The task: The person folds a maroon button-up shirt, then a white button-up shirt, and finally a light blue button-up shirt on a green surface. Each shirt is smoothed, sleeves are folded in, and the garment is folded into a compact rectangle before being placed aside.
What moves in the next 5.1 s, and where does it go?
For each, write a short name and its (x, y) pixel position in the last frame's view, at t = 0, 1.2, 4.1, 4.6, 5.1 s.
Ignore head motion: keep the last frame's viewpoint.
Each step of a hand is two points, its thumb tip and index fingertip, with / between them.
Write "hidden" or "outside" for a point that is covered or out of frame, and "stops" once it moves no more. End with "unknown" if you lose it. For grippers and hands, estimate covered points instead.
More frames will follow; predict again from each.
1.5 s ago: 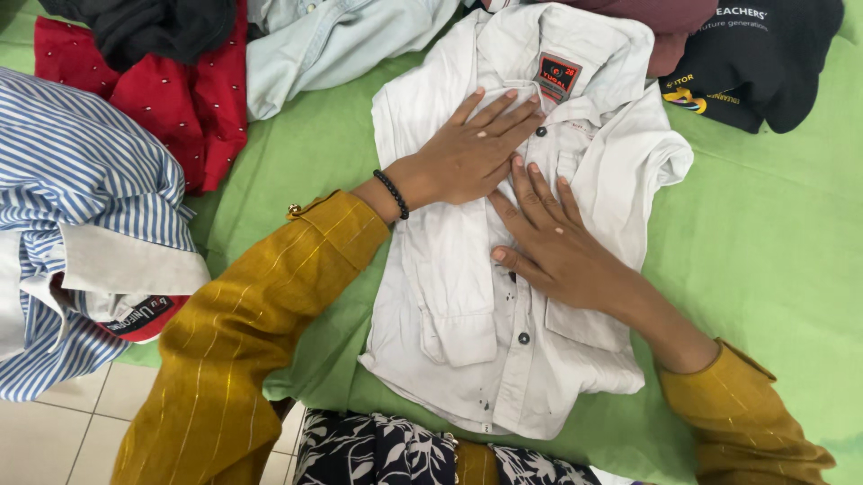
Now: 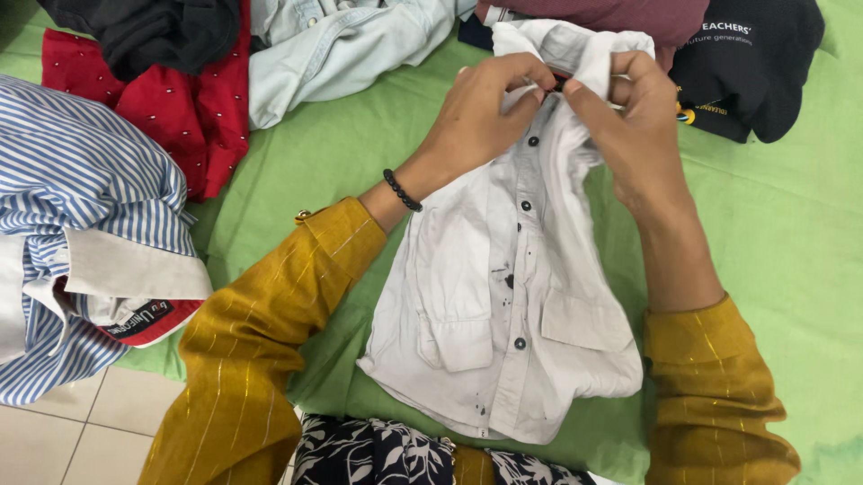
white button-up shirt: (519, 236) (474, 237) (452, 220) (456, 208) (471, 180)
left hand: (543, 87)/(537, 74) (499, 131)/(464, 91) unknown
right hand: (572, 84)/(583, 71) (529, 80)/(537, 60) (398, 217)/(409, 150) (471, 197)/(516, 147) (526, 191)/(512, 184)

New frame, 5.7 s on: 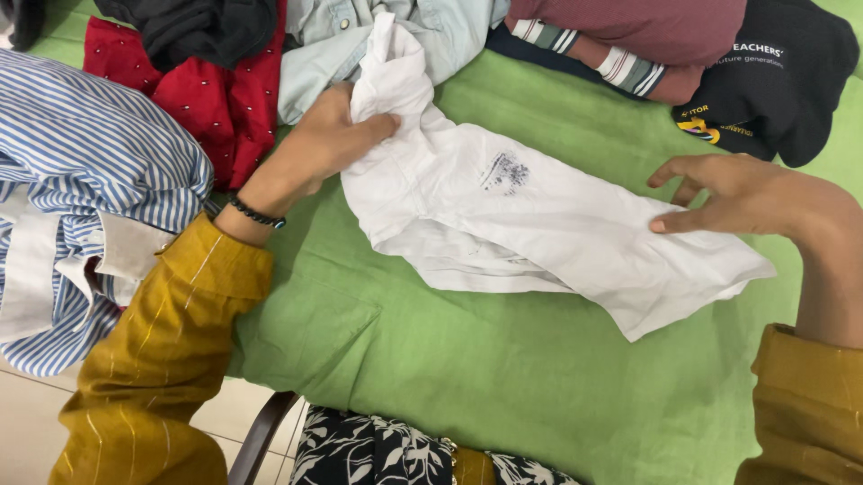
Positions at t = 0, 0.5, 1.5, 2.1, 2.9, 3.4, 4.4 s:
white button-up shirt: (519, 209) (506, 212) (498, 212) (457, 180) (444, 174) (453, 182) (414, 177)
left hand: (399, 123)/(384, 108) (487, 177)/(483, 137) (402, 137)/(409, 105) (315, 66)/(282, 24) (500, 227)/(502, 212) (542, 279)/(566, 202) (507, 137)/(479, 59)
right hand: (651, 227)/(659, 184) (492, 224)/(497, 169) (485, 234)/(500, 173) (510, 203)/(506, 155) (611, 244)/(600, 231) (654, 196)/(693, 206) (582, 150)/(555, 141)

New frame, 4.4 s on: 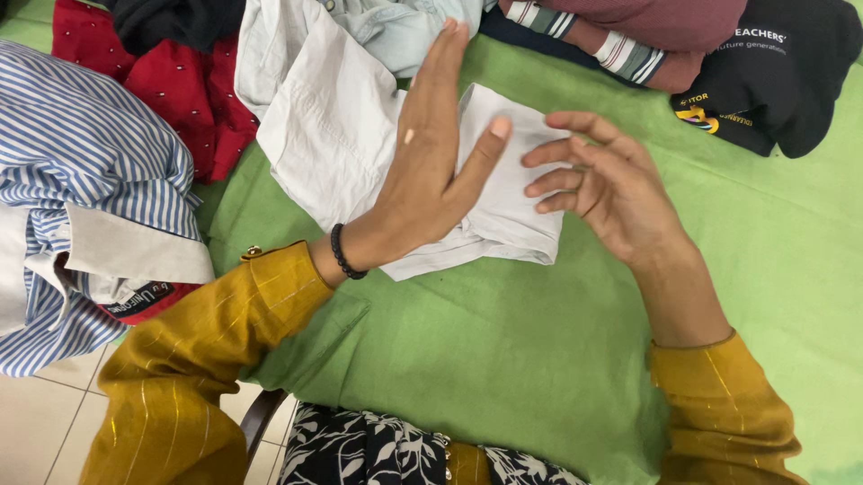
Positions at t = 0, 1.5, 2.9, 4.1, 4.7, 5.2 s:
white button-up shirt: (405, 168) (413, 172) (480, 189) (471, 182) (483, 169) (480, 164)
left hand: (500, 126)/(471, 43) (348, 117)/(308, 91) (491, 157)/(487, 145) (466, 99)/(455, 84) (495, 276)/(508, 195) (466, 235)/(508, 195)
right hand: (578, 140)/(551, 130) (440, 229)/(453, 164) (504, 286)/(495, 223) (539, 171)/(521, 183) (529, 267)/(510, 143) (523, 254)/(503, 160)

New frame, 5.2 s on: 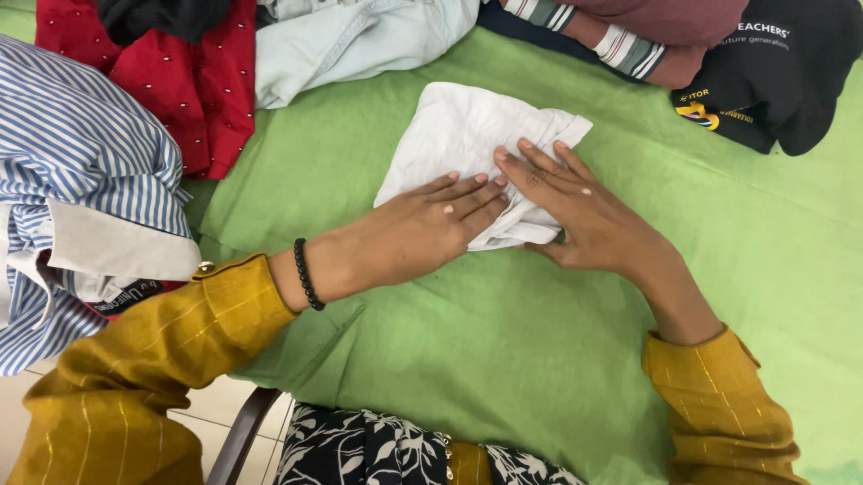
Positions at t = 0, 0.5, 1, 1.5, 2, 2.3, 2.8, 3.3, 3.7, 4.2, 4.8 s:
white button-up shirt: (479, 162) (532, 157) (506, 160) (514, 165) (514, 173) (516, 169) (514, 173) (516, 159) (517, 161) (510, 166) (514, 172)
right hand: (521, 253)/(502, 158) (605, 163)/(600, 126) (576, 120)/(579, 93) (562, 111)/(568, 93) (515, 92)/(520, 79) (533, 83)/(540, 84) (530, 148)/(527, 128) (478, 228)/(485, 208) (503, 243)/(491, 240) (504, 161)/(532, 104) (550, 186)/(589, 151)

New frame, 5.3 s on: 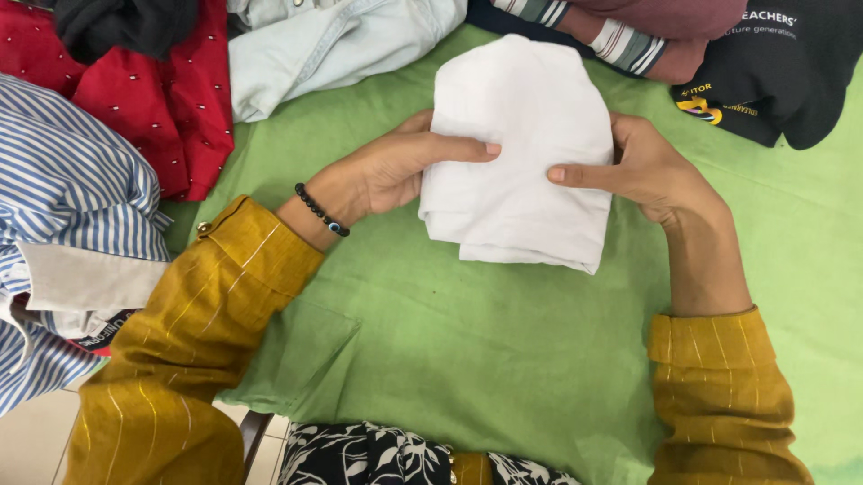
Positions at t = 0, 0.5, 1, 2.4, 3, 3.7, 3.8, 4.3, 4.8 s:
white button-up shirt: (518, 159) (591, 130) (845, 50) (813, 34) stops
light blue button-up shirt: (337, 43) (337, 43) (337, 43) (337, 43) (337, 43) (354, 38) (360, 56) (364, 75) (364, 92)
left hand: (491, 150)/(498, 117) (542, 117)/(550, 76) (825, 57)/outside (703, 97)/(771, 42) (508, 100)/(528, 78) (418, 103)/(408, 74) (434, 139)/(431, 108) (442, 207)/(466, 181) unknown
right hand: (556, 180)/(562, 137) (642, 135)/(650, 62) (789, 64)/outside (776, 6)/outside (612, 113)/(633, 48) (516, 124)/(511, 88) (552, 100)/(524, 80) (465, 194)/(472, 101) (508, 214)/(458, 181)

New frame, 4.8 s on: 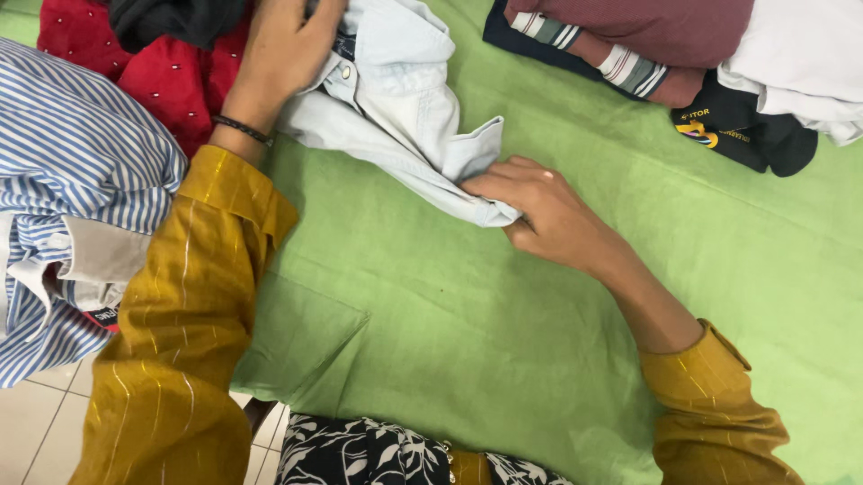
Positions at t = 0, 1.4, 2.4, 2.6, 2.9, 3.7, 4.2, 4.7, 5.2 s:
light blue button-up shirt: (384, 101) (499, 219) (478, 248) (476, 234) (465, 221) (448, 228) (529, 145) (606, 107) (502, 181)
right hand: (515, 221)/(469, 187) (796, 356)/(728, 282) (605, 138)/(579, 110) (562, 120)/(552, 89) (530, 184)/(536, 74) (503, 161)/(546, 71) (629, 100)/(659, 48) (677, 156)/(678, 99) (657, 229)/(600, 186)

